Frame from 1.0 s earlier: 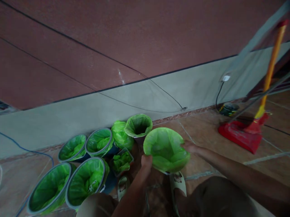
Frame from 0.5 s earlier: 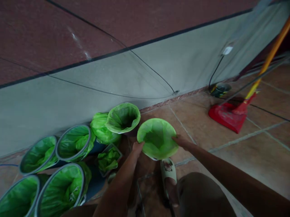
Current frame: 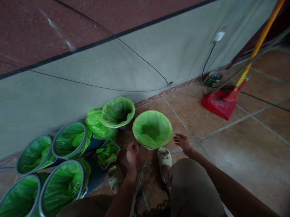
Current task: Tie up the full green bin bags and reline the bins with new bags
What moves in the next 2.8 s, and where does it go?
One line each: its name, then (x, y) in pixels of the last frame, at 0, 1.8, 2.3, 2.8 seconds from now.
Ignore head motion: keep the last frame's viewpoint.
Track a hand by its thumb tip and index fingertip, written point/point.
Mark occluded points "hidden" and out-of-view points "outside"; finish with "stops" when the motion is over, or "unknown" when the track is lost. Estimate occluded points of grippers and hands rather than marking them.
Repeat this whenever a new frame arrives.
white bin with green liner: (153, 130) (157, 123) (150, 105) (148, 103)
left hand: (137, 146)/(138, 143) (144, 133)/(145, 133) (141, 123)/(141, 122) (136, 131)/(136, 131)
right hand: (176, 135)/(175, 135) (171, 130)/(171, 131) (161, 107)/(161, 109) (162, 109)/(161, 112)

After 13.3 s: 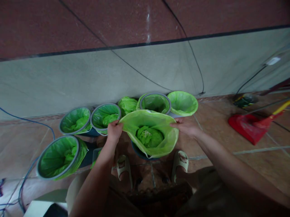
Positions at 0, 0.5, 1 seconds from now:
left hand: (120, 123)/(123, 124) (124, 129)/(126, 130) (124, 126)/(126, 128)
right hand: (169, 125)/(168, 126) (169, 134)/(172, 136) (169, 133)/(173, 137)

